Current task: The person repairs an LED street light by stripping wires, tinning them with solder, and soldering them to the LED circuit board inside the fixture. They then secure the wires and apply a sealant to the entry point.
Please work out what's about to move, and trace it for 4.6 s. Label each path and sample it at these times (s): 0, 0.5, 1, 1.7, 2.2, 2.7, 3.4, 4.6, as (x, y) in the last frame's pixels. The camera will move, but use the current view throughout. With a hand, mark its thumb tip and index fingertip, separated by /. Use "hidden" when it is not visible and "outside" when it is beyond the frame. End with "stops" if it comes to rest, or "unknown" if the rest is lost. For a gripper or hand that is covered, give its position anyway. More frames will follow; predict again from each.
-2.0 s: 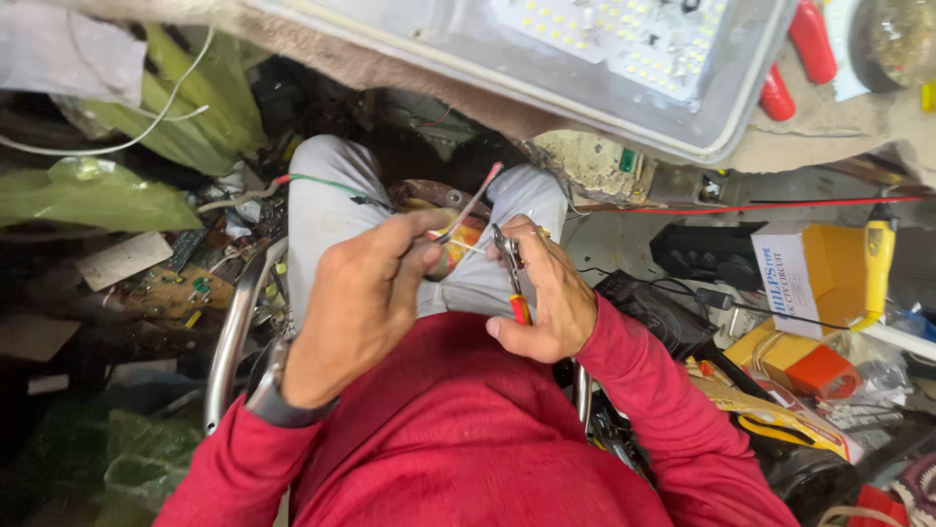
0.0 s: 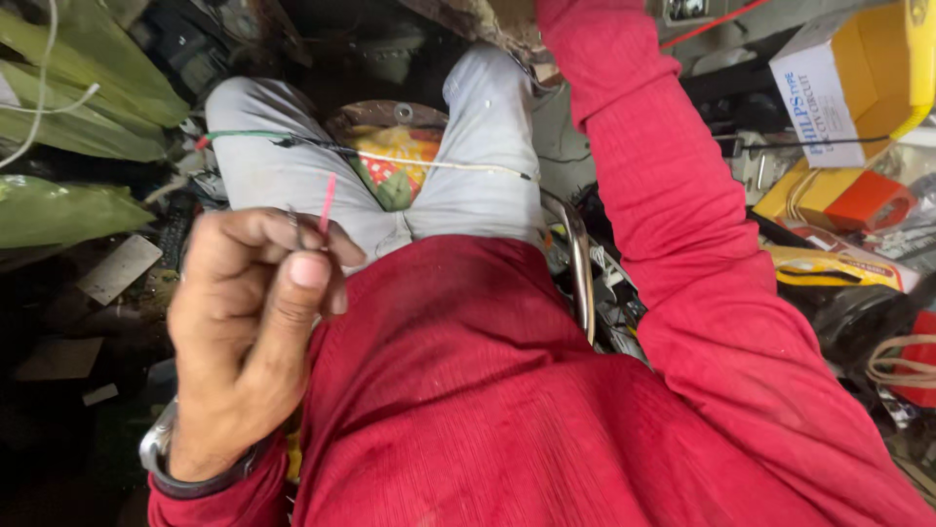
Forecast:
black cable with red and black wire ends: (313, 243) (312, 190) (310, 161) (353, 192) (360, 214) (357, 233) (323, 190) (346, 198)
wire cutters with red and yellow handles: hidden hidden (522, 303) (457, 234) (451, 245) (450, 241) (468, 202) (443, 220)
left hand: (313, 259)/(299, 245) (307, 206)/(316, 200) (317, 184)/(321, 162) (373, 205)/(369, 174) (380, 215)/(375, 188) (433, 264)/(365, 222) (353, 178)/(329, 174) (399, 215)/(372, 183)

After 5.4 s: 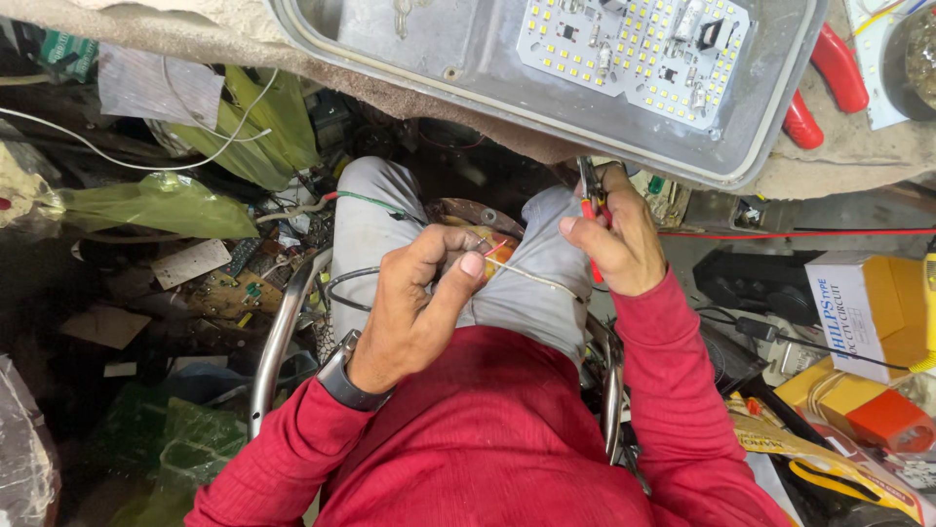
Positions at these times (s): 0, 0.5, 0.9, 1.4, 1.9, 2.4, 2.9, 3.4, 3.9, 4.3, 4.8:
black cable with red and black wire ends: (475, 250) (482, 242) (373, 242) (379, 237) (645, 260) (792, 301) (803, 313) (786, 296) (779, 300) (841, 320) (767, 192)
round tin of flux: (920, 59) (920, 59) (920, 59) (920, 59) outside (777, 249) (777, 251) (776, 248) (792, 256) (811, 255) outside
left hand: (474, 258)/(480, 255) (470, 246)/(470, 237) (407, 218)/(402, 220) (405, 209)/(405, 214) (633, 265)/(641, 249) (751, 319)/(792, 292) (767, 322)/(789, 299) (724, 344)/(767, 306) (734, 367)/(753, 333) (803, 370)/(834, 348) (738, 221)/(737, 191)
right hand: (571, 228)/(583, 200) (605, 160)/(631, 130) (619, 208)/(643, 215) (856, 96)/outside (872, 162)/outside (702, 304)/(924, 239) (696, 309)/(902, 256) (697, 286)/(909, 251) (721, 288)/(917, 279) (725, 283)/outside (884, 93)/outside

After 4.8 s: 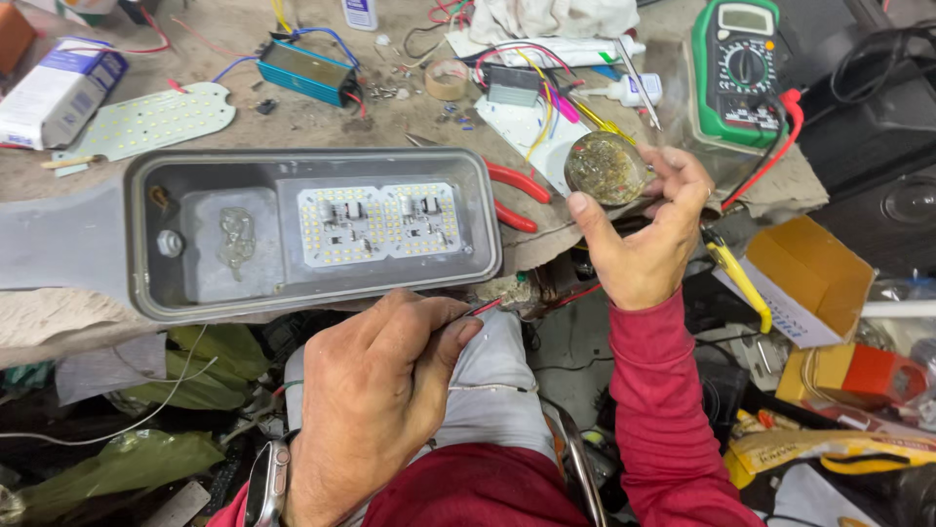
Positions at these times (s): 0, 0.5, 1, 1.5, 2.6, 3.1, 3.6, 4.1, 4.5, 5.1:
black cable with red and black wire ends: (471, 312) (377, 298) (347, 277) (184, 389) (287, 357) (445, 303) (475, 278) (481, 268) stops
grey LED street light fixture: (278, 234) (278, 234) (321, 216) (283, 148) stops
red spool of solder wire: hidden outside outside outside (435, 214) (441, 210) (441, 210) (441, 210) (440, 206) (433, 202)
yellow soldering iron: (737, 280) (737, 280) (737, 280) (737, 280) (737, 280) (737, 280) (758, 277) (754, 337) (673, 293) (658, 295)
left hand: (470, 331)/(451, 320) (370, 308)/(364, 292) (346, 287)/(321, 281) (173, 399)/(194, 392) (277, 365)/(266, 360) (450, 311)/(432, 304) (480, 288)/(461, 282) (487, 277)/(469, 268) stops
right hand: (574, 207)/(661, 165) (525, 137)/(567, 65) (459, 269)/(411, 120) (322, 215)/(225, 68) (388, 240)/(477, 131) (532, 296)/(582, 241) (803, 284)/(765, 274) (784, 369)/(771, 341) (676, 313)/(686, 284) (654, 319)/(671, 284)

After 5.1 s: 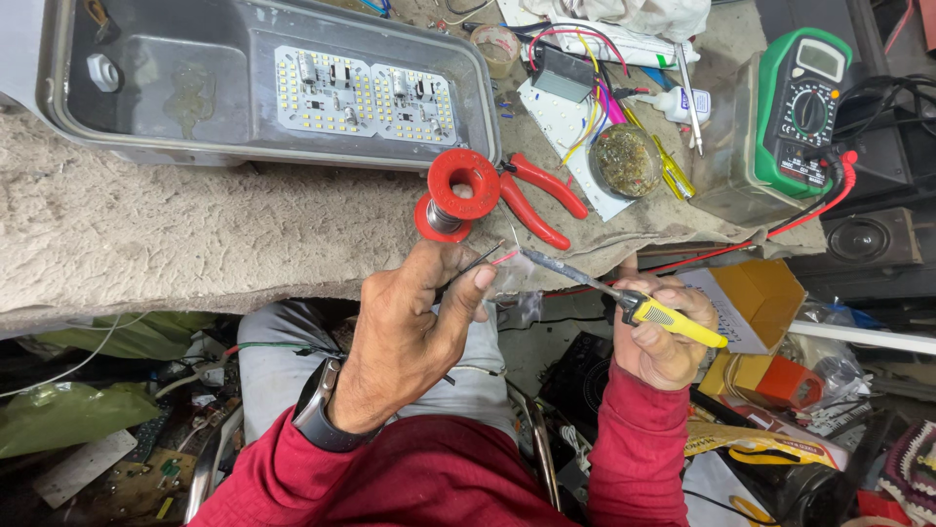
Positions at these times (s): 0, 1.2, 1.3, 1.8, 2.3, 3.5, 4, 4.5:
black cable with red and black wire ends: (483, 262) (480, 255) (480, 255) (480, 252) (484, 251) (496, 245) (491, 240) (490, 239)
yellow soldering iron: (646, 307) (641, 301) (641, 301) (642, 299) (654, 296) (642, 299) (640, 296) (635, 291)
left hand: (483, 274)/(471, 260) (485, 269)/(468, 241) (488, 266)/(463, 259) (488, 264)/(471, 251) (483, 268)/(478, 233) (497, 258)/(474, 267) stops
right hand: (641, 332)/(664, 300) (636, 324)/(663, 291) (638, 324)/(665, 291) (638, 322)/(667, 289) (649, 319)/(673, 290) (638, 322)/(666, 289) (633, 320)/(664, 287) (629, 315)/(660, 283)

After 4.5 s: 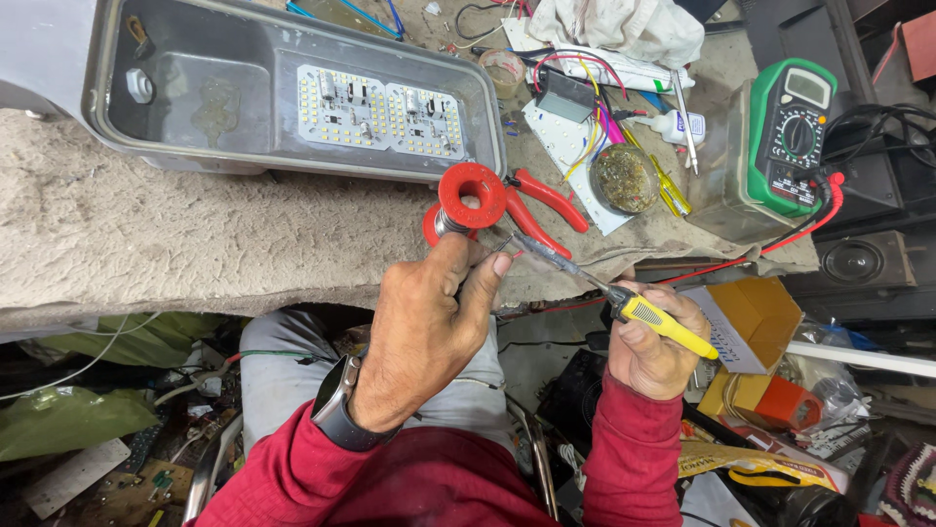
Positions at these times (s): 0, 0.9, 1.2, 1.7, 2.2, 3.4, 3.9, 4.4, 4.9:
black cable with red and black wire ends: (497, 252) (494, 247) (494, 247) (474, 267) (212, 399) outside (283, 93) (303, 148) (305, 162)
grey LED street light fixture: (272, 94) (272, 94) (272, 94) (272, 94) (272, 94) (272, 94) (273, 119) (264, 137) (271, 153)
red spool of solder wire: (464, 208) (464, 206) (466, 204) (471, 199) (472, 213) outside stops
yellow soldering iron: (635, 307) (634, 303) (633, 301) (691, 265) (483, 159) (209, 131) (450, 171) (472, 252) (578, 290)
left hand: (504, 263)/(481, 272) (502, 258)/(478, 263) (501, 254)/(482, 261) (474, 278)/(452, 294) (212, 414)/(216, 415) outside (294, 103)/(261, 110) (302, 160)/(283, 160) (307, 180)/(286, 175)
right hand: (629, 331)/(659, 300) (629, 327)/(656, 295) (630, 326)/(657, 291) (700, 318)/(717, 252) (425, 222)/(463, 124) (166, 238)/(167, 87) (416, 211)/(434, 158) (405, 276)/(461, 248) (566, 326)/(589, 279)

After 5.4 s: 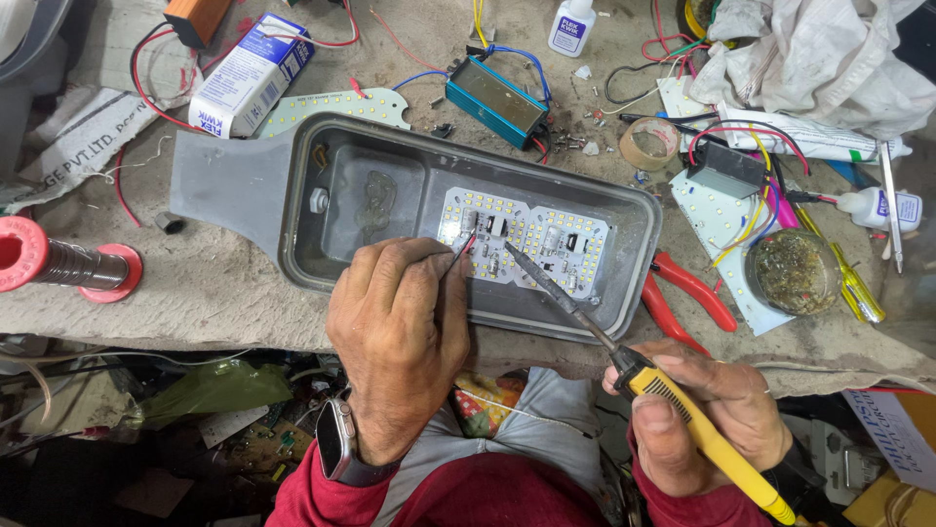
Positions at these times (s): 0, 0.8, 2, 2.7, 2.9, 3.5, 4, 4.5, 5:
black cable with red and black wire ends: (461, 250) (465, 258) (456, 254) (452, 255) (451, 256) (452, 256) (451, 255) (451, 262) (433, 296)
yellow soldering iron: (651, 384) (623, 350) (632, 333) (633, 331) (631, 330) (633, 327) (634, 324) (640, 328) (669, 329)
left hand: (463, 261)/(450, 256) (466, 269)/(456, 262) (455, 299)/(450, 258) (453, 299)/(445, 261) (450, 300)/(445, 264) (451, 296)/(446, 265) (451, 293)/(446, 261) (448, 283)/(441, 269) (425, 311)/(436, 310)
right hand: (652, 411)/(672, 362) (630, 361)/(645, 334) (653, 346)/(651, 324) (652, 343)/(648, 325) (653, 340)/(653, 319) (653, 338)/(651, 316) (656, 337)/(652, 311) (664, 346)/(657, 312) (717, 372)/(694, 301)

